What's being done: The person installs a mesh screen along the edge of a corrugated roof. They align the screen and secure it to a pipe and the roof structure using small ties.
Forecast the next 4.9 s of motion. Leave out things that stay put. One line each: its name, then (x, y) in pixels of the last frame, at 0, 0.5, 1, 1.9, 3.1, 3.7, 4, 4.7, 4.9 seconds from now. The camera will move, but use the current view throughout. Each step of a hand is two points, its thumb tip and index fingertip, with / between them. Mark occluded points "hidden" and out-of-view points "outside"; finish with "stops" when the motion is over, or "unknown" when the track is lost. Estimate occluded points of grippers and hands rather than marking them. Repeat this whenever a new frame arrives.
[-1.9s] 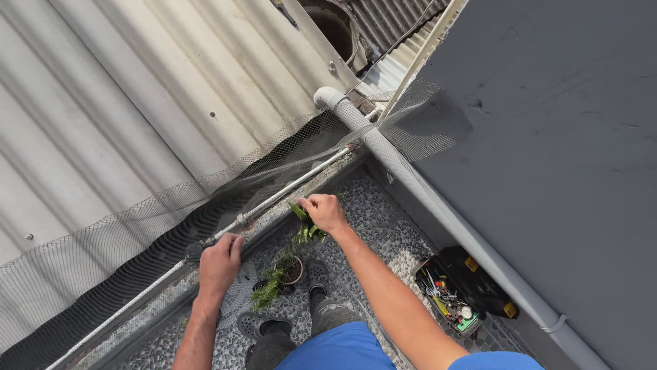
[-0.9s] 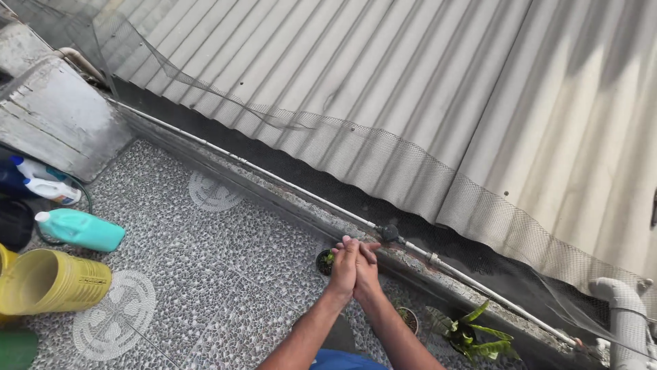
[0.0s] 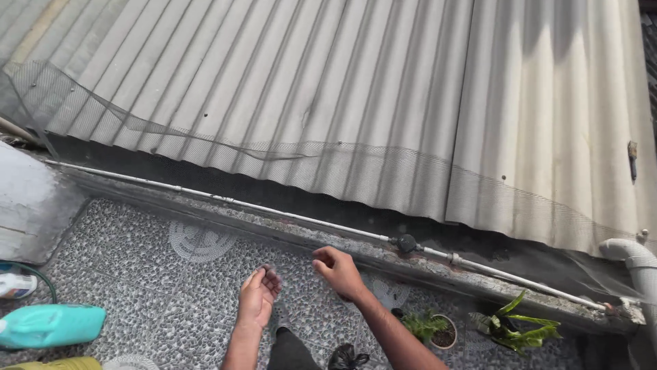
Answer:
long gray mesh screen: (298, 180) (298, 180) (277, 148) (299, 153) (312, 146) (283, 146) (281, 144) (277, 149) (277, 149)
left hand: (264, 270)/(267, 267) (215, 229)/(218, 240) (272, 167)/(273, 164) (297, 153)/(294, 154) (310, 150)/(308, 145) (270, 148)/(269, 152) (271, 140)/(270, 148) (270, 143)/(274, 143) (270, 144)/(267, 146)
right hand: (315, 263)/(314, 256) (272, 200)/(274, 194) (307, 147)/(306, 139) (305, 147)/(307, 147) (319, 143)/(321, 139) (294, 151)/(293, 148) (287, 150)/(288, 138) (279, 158)/(281, 152) (280, 156)/(283, 152)

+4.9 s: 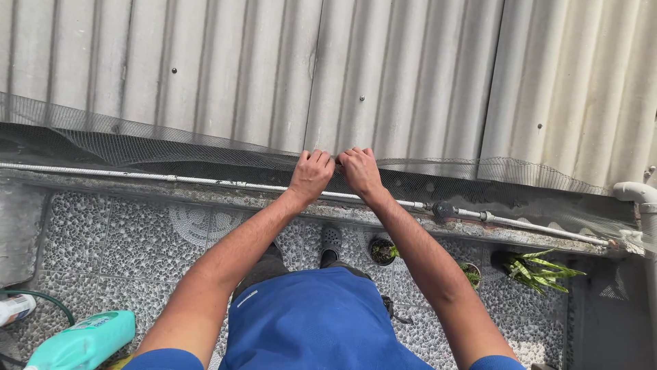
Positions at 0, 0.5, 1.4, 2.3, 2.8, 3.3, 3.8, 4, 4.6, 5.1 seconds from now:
long gray mesh screen: (337, 166) (345, 165) (355, 167) (376, 160) (379, 160) (379, 161) (317, 165) (307, 167) stops
left hand: (331, 164)/(327, 169) (330, 163)/(328, 164) (347, 164)/(346, 166) (365, 161)/(362, 157) (370, 158)/(369, 154) (369, 159)/(368, 159) (301, 171)/(294, 162) (302, 173)/(296, 173) (300, 157)/(298, 158) (301, 155)/(301, 155)
right hand: (337, 171)/(343, 167) (355, 166)/(355, 157) (357, 165)/(359, 163) (380, 157)/(384, 150) (386, 158)/(390, 151) (386, 156)/(388, 155) (336, 170)/(333, 164) (318, 178)/(315, 170) (312, 172)/(315, 162) (312, 168)/(315, 159)

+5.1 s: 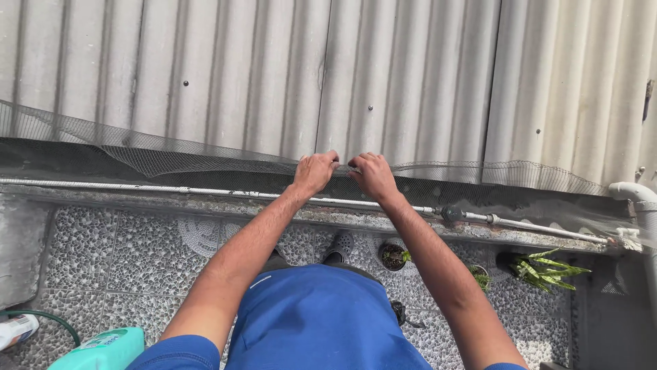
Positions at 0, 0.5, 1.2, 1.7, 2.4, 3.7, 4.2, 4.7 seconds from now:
long gray mesh screen: (344, 172) (335, 169) (337, 173) (332, 168) (324, 171) (310, 170) (306, 170) (294, 167)
left hand: (339, 163)/(337, 163) (337, 158)/(331, 155) (333, 164)/(333, 166) (322, 158)/(320, 162) (321, 163)/(317, 167) (312, 162)/(302, 166) (298, 159)/(290, 164) (290, 161)/(284, 169)
right hand: (349, 175)/(351, 167) (339, 176)/(338, 162) (340, 174)/(341, 169) (340, 171)/(342, 165) (328, 177)/(327, 167) (312, 178)/(312, 169) (315, 174)/(315, 170) (300, 179)/(295, 163)

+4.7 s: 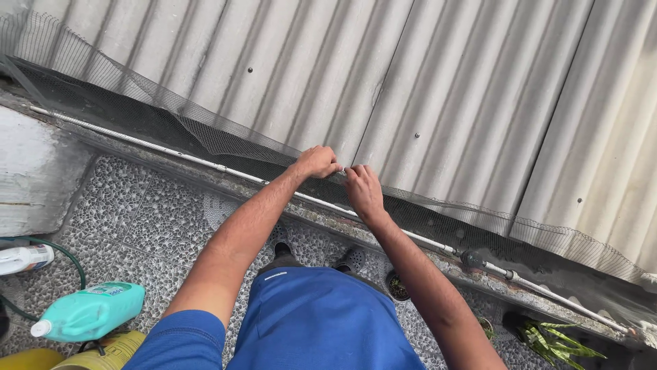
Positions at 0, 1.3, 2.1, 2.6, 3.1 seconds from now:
long gray mesh screen: (343, 174) (325, 170) (307, 160) (307, 161) (302, 154)
left hand: (341, 166)/(333, 173) (320, 157)/(318, 158) (300, 146)/(291, 154) (299, 153)/(290, 159) (289, 150)/(282, 142)
right hand: (346, 186)/(346, 170) (329, 180)/(330, 169) (315, 168)/(316, 151) (312, 172)/(316, 160) (309, 159)/(318, 153)

